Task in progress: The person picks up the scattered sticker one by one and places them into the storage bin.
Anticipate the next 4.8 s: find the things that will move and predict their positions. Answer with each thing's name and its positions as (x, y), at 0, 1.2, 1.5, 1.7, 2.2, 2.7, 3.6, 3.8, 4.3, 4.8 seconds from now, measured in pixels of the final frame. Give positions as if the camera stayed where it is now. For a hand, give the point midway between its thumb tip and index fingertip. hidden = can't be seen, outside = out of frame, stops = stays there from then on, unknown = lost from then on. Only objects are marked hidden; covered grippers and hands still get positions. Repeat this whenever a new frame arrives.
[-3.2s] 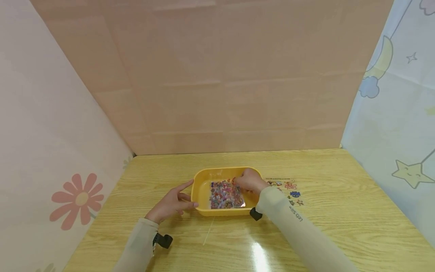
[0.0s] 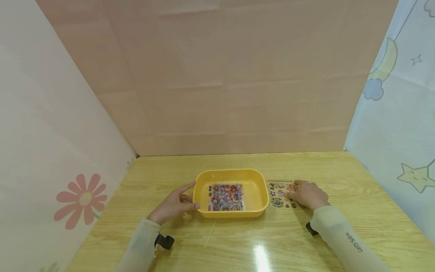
clear sticker sheet with blue and pink stickers: (285, 194) (285, 194) (285, 193) (285, 193) (285, 192) (287, 189) (285, 177) (285, 176) (281, 170) (265, 173)
right hand: (295, 189) (301, 192) (304, 192) (307, 189) (308, 187) (309, 184) (307, 172) (306, 170) (303, 166) (285, 168)

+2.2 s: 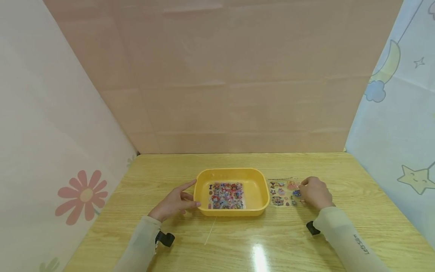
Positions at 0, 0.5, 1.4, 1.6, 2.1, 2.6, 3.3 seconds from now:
clear sticker sheet with blue and pink stickers: (286, 192) (288, 189) (287, 177) (286, 176) (283, 170) (267, 173) (246, 181)
right hand: (309, 188) (309, 184) (308, 172) (307, 170) (303, 166) (286, 168) (263, 175)

